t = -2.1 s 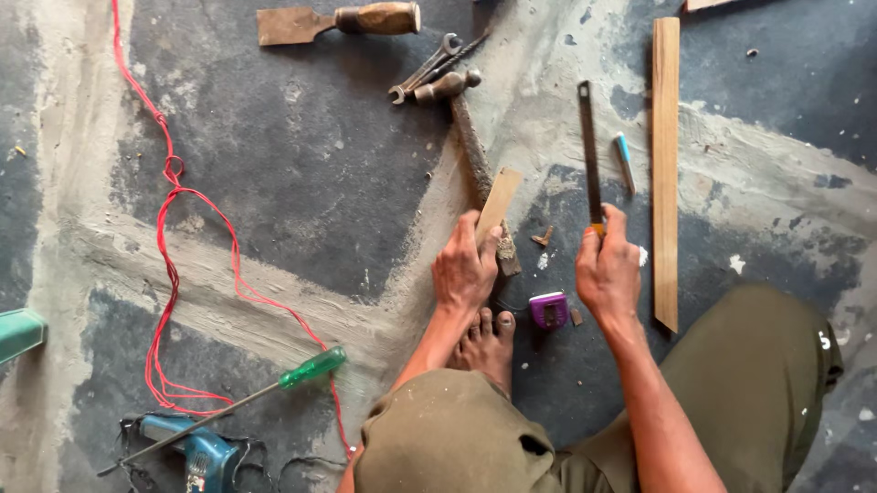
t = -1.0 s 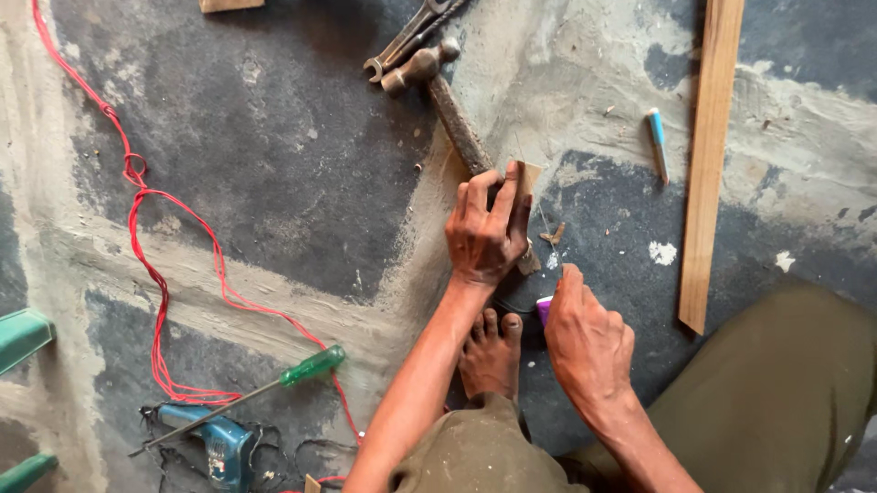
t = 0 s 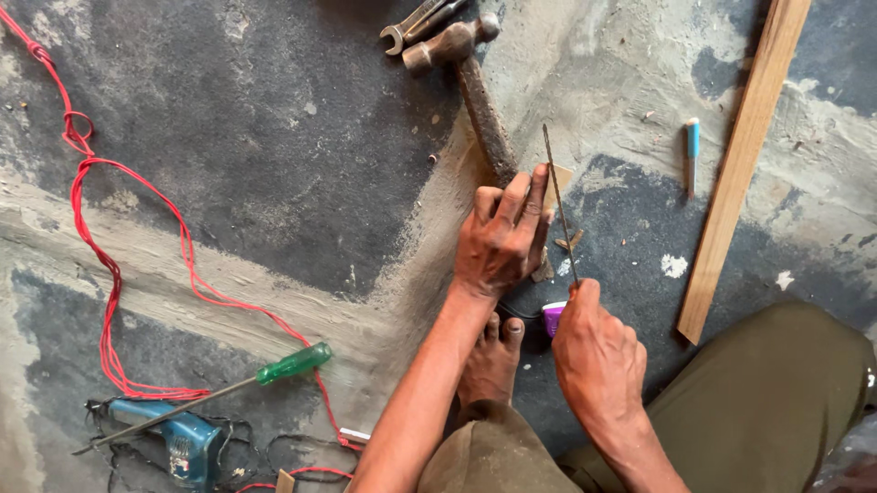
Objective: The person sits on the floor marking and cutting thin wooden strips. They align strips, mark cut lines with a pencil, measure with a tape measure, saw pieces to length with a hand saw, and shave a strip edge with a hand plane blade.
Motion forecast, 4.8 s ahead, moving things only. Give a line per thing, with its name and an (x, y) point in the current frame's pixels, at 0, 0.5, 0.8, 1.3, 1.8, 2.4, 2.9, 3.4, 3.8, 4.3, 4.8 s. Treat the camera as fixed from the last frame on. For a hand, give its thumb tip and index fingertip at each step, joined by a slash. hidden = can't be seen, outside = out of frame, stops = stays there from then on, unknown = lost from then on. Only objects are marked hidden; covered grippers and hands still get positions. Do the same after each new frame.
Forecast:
hacksaw blade: (560, 208) (576, 193) (566, 166) (601, 159) (615, 154) (646, 182) (635, 192) (630, 136) (630, 125) (639, 212) (620, 139)
thin square-ended wooden strip: (554, 189) (572, 179) (573, 177) (599, 170) (616, 170) (618, 172) (628, 175) (631, 180) (633, 176) (633, 184) (628, 183)
left hand: (550, 211)/(541, 164) (562, 200)/(558, 147) (560, 199)/(555, 147) (590, 190)/(586, 133) (603, 196)/(603, 138) (617, 193)/(609, 145) (617, 197)/(620, 144) (624, 201)/(615, 151) (624, 198)/(616, 148) (624, 205)/(617, 157) (617, 205)/(613, 158)
right hand: (574, 298)/(583, 305) (593, 289)/(603, 303) (588, 280)/(598, 283) (611, 256)/(626, 268) (629, 261)/(642, 271) (655, 277)/(666, 295) (640, 281)/(658, 301) (648, 258)/(657, 269) (649, 247)/(658, 255) (649, 283)/(660, 291) (637, 260)/(645, 262)

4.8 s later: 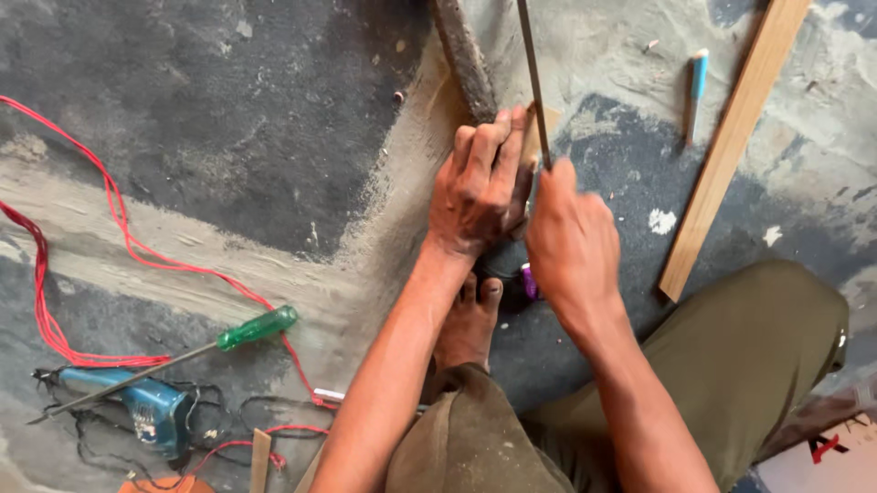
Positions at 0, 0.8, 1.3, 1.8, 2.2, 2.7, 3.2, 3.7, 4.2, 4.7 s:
hacksaw blade: (536, 85) (636, 133) (553, 145) (640, 131) (608, 151) (554, 148) (543, 152) (541, 158) (539, 157) (536, 151)
thin square-ended wooden strip: (537, 134) (541, 122) (502, 152) (518, 152) (544, 155) (548, 152) (542, 148) (539, 152) stops
ball-peen hammer: (465, 60) (465, 60) (481, 75) (499, 46) stops
left hand: (529, 157)/(520, 107) (520, 102)/(503, 107) (488, 153)/(473, 150) (510, 156)/(495, 152) (541, 160)/(520, 161) (529, 163)/(541, 122) (503, 170)/(530, 123) (490, 190)/(527, 123) stops
right hand: (552, 214)/(560, 216) (612, 242)/(619, 222) (511, 227)/(558, 209) (596, 198)/(587, 204) (598, 235)/(597, 222) (562, 227)/(572, 239) (554, 232)/(561, 246) (550, 236)/(558, 246) (551, 241)/(556, 254) (556, 247)/(565, 256)

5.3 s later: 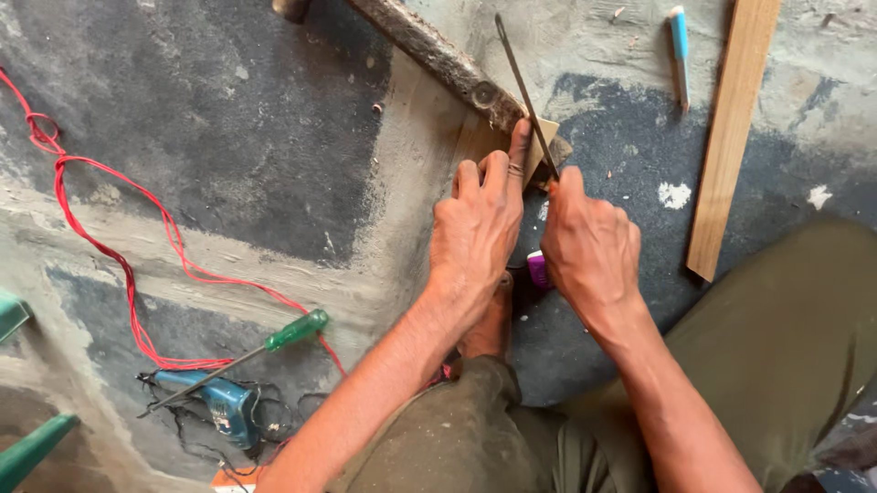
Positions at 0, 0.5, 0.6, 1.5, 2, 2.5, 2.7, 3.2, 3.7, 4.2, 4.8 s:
hacksaw blade: (529, 104) (540, 98) (562, 152) (550, 71) (580, 154) (549, 44) (576, 140) (545, 33) (576, 150) (543, 59) (563, 116)
thin square-ended wooden strip: (537, 144) (547, 134) (550, 133) (556, 127) (557, 118) (562, 113) (561, 114) (560, 109) (557, 111) (551, 115) (552, 120)
left hand: (496, 194)/(517, 120) (512, 186)/(518, 111) (516, 192)/(523, 113) (531, 179)/(531, 99) (525, 178)/(531, 89) (529, 176)/(532, 91) (523, 179)/(528, 87) (524, 175)/(528, 90) (519, 175)/(526, 87) (515, 182)/(520, 98) (522, 186)/(525, 95)
right hand: (561, 208)/(576, 221) (566, 196)/(577, 202) (575, 214)/(587, 222) (574, 185)/(585, 191) (585, 213)/(588, 205) (575, 174)/(584, 177) (581, 204)/(585, 198) (572, 190)/(574, 178) (577, 207)/(589, 206) (566, 190)/(574, 196) (573, 206)/(580, 205)

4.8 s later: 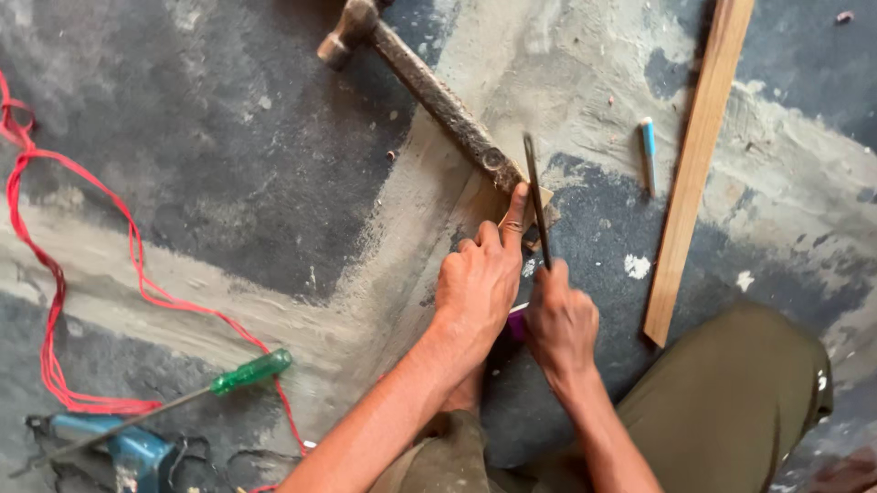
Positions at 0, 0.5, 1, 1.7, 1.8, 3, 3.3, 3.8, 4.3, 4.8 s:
hacksaw blade: (539, 205) (541, 193) (542, 203) (542, 216) (536, 170) (541, 231) (545, 245) (537, 185) (536, 216) (534, 226)

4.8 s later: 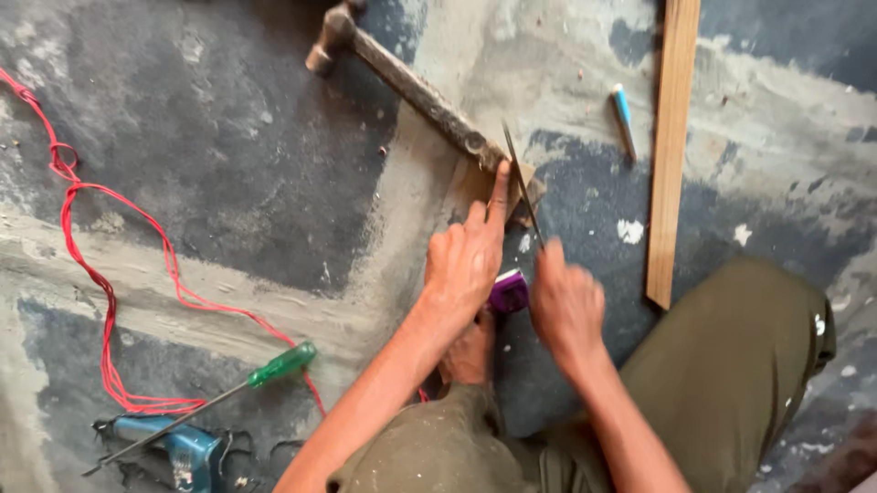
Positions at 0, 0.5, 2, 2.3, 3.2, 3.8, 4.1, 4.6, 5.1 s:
hacksaw blade: (525, 192) (507, 147) (522, 209) (505, 151) (528, 177) (540, 228) (541, 228) (517, 150) (539, 222)
left hand: (485, 232)/(497, 164) (485, 233)/(498, 166) (485, 234)/(494, 166) (493, 238)/(493, 161) (495, 242)/(505, 169) (493, 240)/(509, 170) (493, 243)/(509, 175) (491, 242)/(508, 174) (493, 237)/(517, 171)
right hand: (539, 253)/(545, 254) (533, 241)/(541, 246) (536, 263)/(543, 268) (526, 229)/(537, 235) (551, 257)/(560, 271) (552, 282)/(558, 288) (549, 266)/(558, 275) (544, 252)/(549, 254) (553, 279)/(561, 282)

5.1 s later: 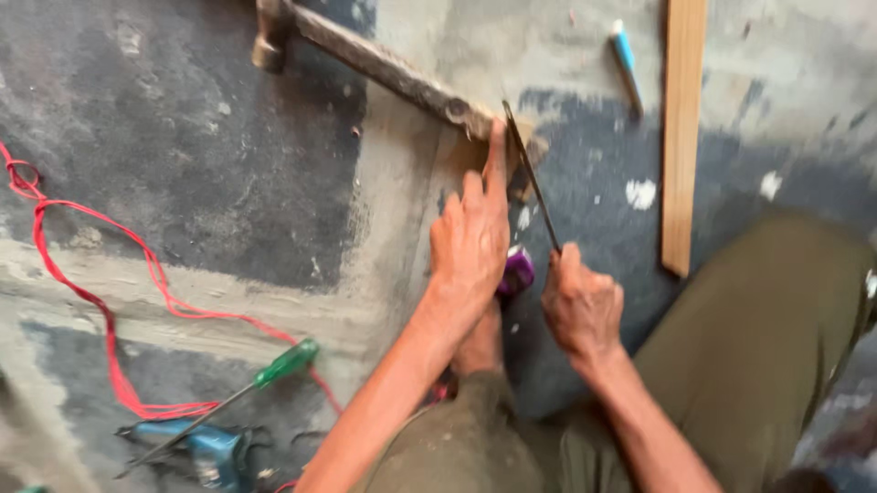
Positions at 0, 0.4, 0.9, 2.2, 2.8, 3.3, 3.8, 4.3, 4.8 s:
hacksaw blade: (532, 178) (514, 126) (523, 161) (524, 183) (520, 172) (497, 110) (529, 189) (494, 113) (528, 182)
right hand: (551, 237)/(559, 239) (540, 211)/(547, 222) (548, 224)/(548, 228) (542, 232)/(549, 241) (541, 235)/(545, 238) (542, 218)/(545, 218) (551, 241)/(557, 247) (538, 214)/(541, 223) (542, 229)/(550, 238)

